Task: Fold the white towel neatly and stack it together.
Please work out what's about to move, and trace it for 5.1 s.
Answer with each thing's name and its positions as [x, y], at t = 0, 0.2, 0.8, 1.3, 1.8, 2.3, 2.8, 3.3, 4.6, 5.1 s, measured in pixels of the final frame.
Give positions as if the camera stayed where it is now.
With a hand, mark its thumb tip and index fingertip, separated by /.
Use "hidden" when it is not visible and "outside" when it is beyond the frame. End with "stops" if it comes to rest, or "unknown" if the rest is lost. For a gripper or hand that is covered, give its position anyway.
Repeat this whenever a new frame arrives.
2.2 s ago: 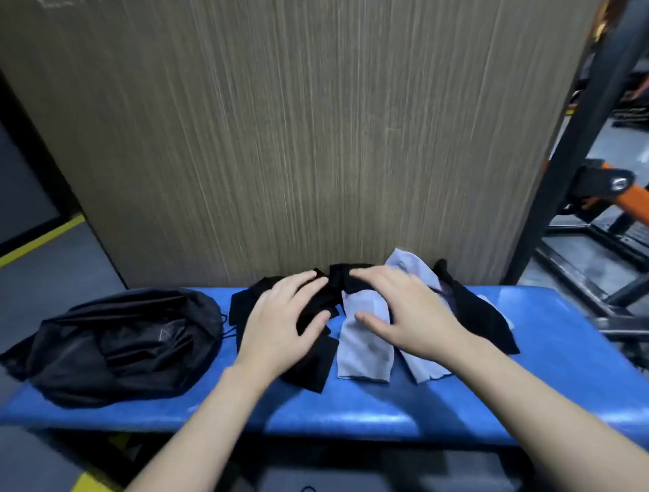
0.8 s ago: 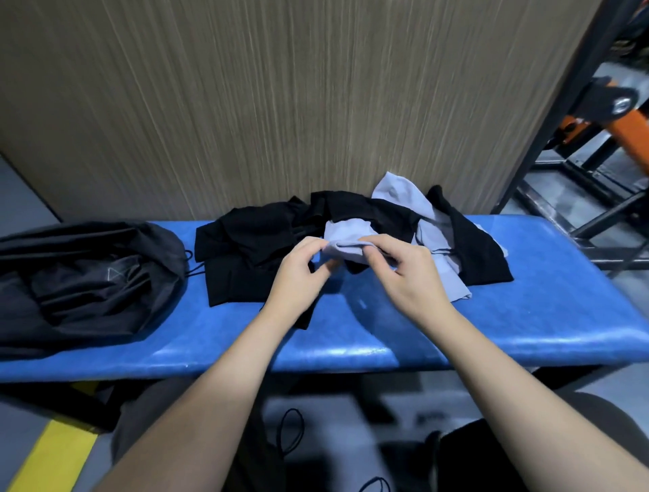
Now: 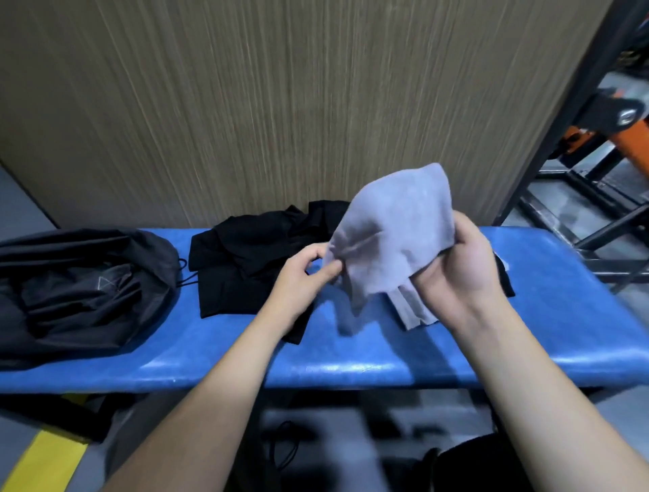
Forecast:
white folded-cloth towel: [390, 228] [383, 271] [366, 316] [365, 299] [359, 303] [362, 314] [306, 314] [320, 307] [509, 327] [536, 332]
left hand: [340, 264]/[332, 270] [329, 268]/[317, 274] [322, 321]/[307, 269] [296, 307]/[309, 280] [314, 322]/[311, 267] [320, 309]/[322, 280] [292, 278]/[311, 277] [299, 308]/[290, 268] [472, 343]/[474, 317] [430, 315]/[431, 297]
right hand: [428, 214]/[407, 206] [455, 251]/[447, 248] [428, 288]/[431, 283] [447, 275]/[445, 270] [427, 296]/[430, 270] [417, 283]/[417, 259] [314, 302]/[320, 275] [347, 295]/[351, 275] [553, 320]/[563, 305] [479, 323]/[495, 296]

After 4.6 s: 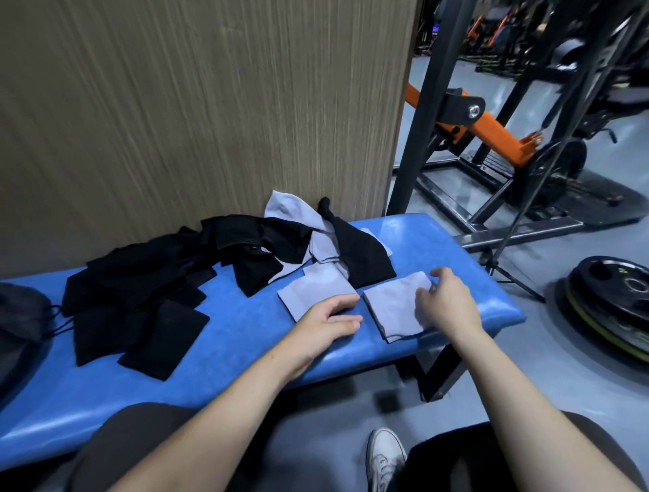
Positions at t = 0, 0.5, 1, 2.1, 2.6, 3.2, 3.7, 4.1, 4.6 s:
white folded-cloth towel: [398, 304] [418, 305] stops
white folded-cloth towel: [314, 289] [314, 289] [306, 286] [259, 306] [264, 307] [263, 297] [275, 299] [276, 322] [282, 322]
left hand: [356, 327]/[359, 303] [322, 309]/[322, 292] [306, 321]/[296, 299] [219, 329]/[233, 308] [241, 306]/[248, 295] [259, 323]/[257, 309] [227, 315]/[217, 293] [238, 331]/[235, 313] [263, 346]/[247, 299]
right hand: [425, 291]/[434, 277] [367, 307]/[381, 280] [308, 320]/[299, 297] [239, 364]/[260, 334] [255, 340]/[268, 324] [276, 275]/[278, 279] [327, 282]/[330, 283] [326, 300]/[336, 284] [316, 309]/[331, 286]

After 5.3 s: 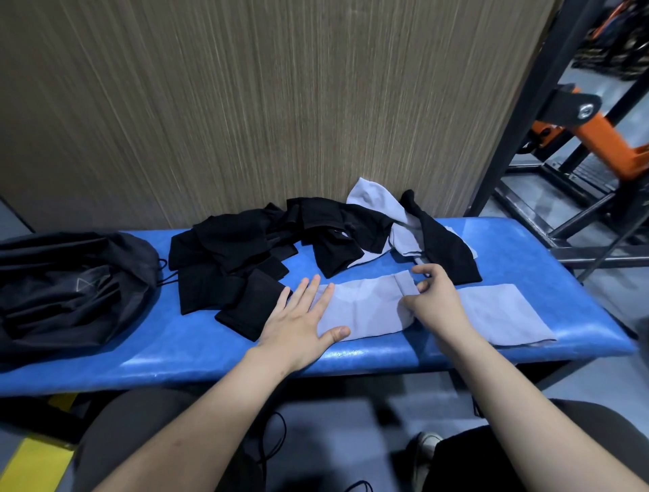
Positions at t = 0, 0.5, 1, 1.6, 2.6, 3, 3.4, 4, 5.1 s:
white folded-cloth towel: [363, 307] [351, 304] [310, 309] [318, 292] [321, 307] [347, 306] [459, 281] [534, 305] [508, 301]
left hand: [346, 326]/[332, 281] [358, 328]/[328, 269] [322, 342]/[304, 268] [312, 329]/[311, 274] [333, 341]/[315, 284] [354, 341]/[332, 278] [399, 293]/[410, 280] [473, 311]/[474, 312] [494, 340]/[476, 313]
right hand: [410, 301]/[414, 273] [371, 292]/[366, 268] [318, 316]/[311, 299] [305, 325]/[300, 302] [335, 308]/[346, 304] [361, 308]/[358, 288] [463, 294]/[460, 272] [538, 316]/[533, 299] [485, 307]/[498, 282]

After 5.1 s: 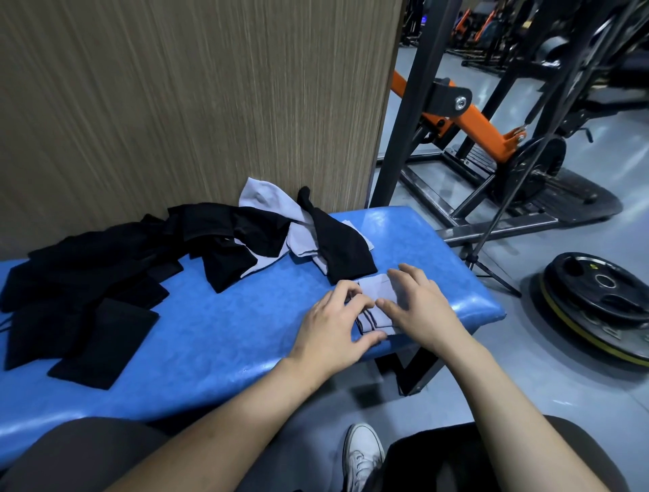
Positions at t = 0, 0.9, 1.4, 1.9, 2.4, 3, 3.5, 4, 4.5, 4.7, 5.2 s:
white towel with ring pattern: [271, 199] [271, 199] [271, 199] [257, 195] [247, 179] [175, 232] [217, 308] [234, 302] [236, 317] [250, 319] [221, 315]
left hand: [385, 332]/[369, 307] [371, 327]/[362, 293] [297, 296]/[289, 268] [232, 292]/[225, 262] [220, 273]/[214, 250] [191, 276]/[191, 249] [185, 339]/[202, 315] [163, 304]/[158, 282] [181, 342]/[180, 304] [192, 334]/[193, 306] [168, 300]/[196, 303]
right hand: [378, 299]/[390, 272] [359, 252]/[372, 249] [304, 231]/[323, 217] [271, 201]/[270, 202] [254, 156]/[243, 144] [194, 181]/[183, 151] [274, 270]/[276, 250] [298, 290]/[304, 297] [302, 292]/[311, 289] [312, 284]/[320, 273] [187, 327]/[185, 314]

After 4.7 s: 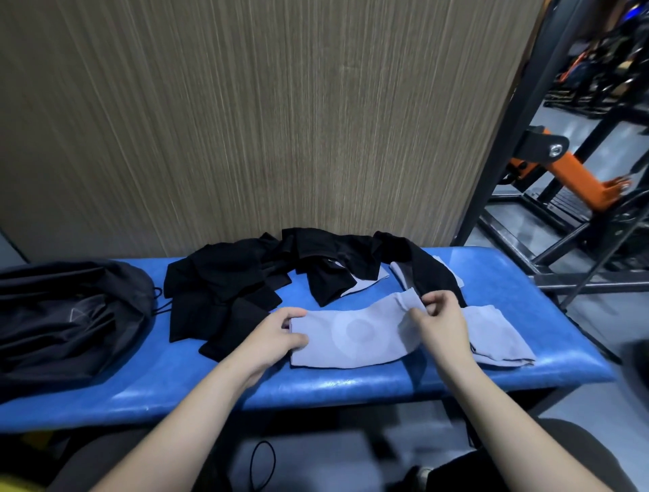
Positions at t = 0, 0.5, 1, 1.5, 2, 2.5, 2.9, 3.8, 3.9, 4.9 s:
white towel with ring pattern: [356, 333] [335, 324] [311, 333] [322, 335] [360, 322] [417, 317] [500, 319] [493, 324] stops
black cloth sleeve: [428, 269] [428, 269] [428, 269] [428, 269] [428, 269] [428, 269] [428, 269] [428, 269] [428, 269] [445, 271]
left hand: [306, 338]/[306, 313] [292, 305]/[311, 311] [306, 331]/[301, 298] [309, 334]/[318, 312] [333, 321]/[341, 297] [377, 326]/[382, 301] [464, 330]/[459, 299] [482, 332]/[468, 297] [479, 336]/[464, 301] [440, 271]/[429, 259]
right hand: [413, 310]/[422, 301] [309, 330]/[311, 319] [315, 329]/[317, 301] [319, 340]/[336, 301] [379, 313]/[385, 299] [446, 318]/[447, 299] [525, 325]/[522, 310] [481, 316]/[489, 294] [476, 321]/[485, 299] [471, 312]/[478, 293]

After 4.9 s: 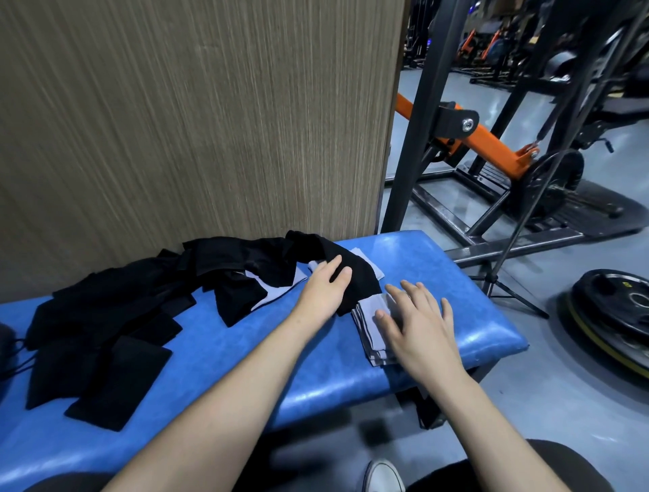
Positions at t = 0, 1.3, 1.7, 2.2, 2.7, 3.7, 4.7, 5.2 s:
white towel with ring pattern: [316, 282] [316, 282] [316, 282] [316, 282] [312, 294] [277, 307] [216, 379] [229, 378]
black cloth sleeve: [350, 269] [230, 350] [152, 347] [85, 373] stops
left hand: [350, 268]/[342, 255] [205, 359]/[226, 335] [98, 346]/[132, 333] [59, 328]/[78, 308] [153, 328]/[169, 317] [186, 316]/[210, 317] [185, 418]/[177, 390] [176, 404]/[181, 375]
right hand: [381, 308]/[390, 285] [309, 307]/[289, 315] [286, 317]/[286, 312] [310, 315]/[329, 296] [341, 285]/[347, 278] [240, 301]/[221, 290] [293, 346]/[315, 328] [319, 330]/[324, 334]

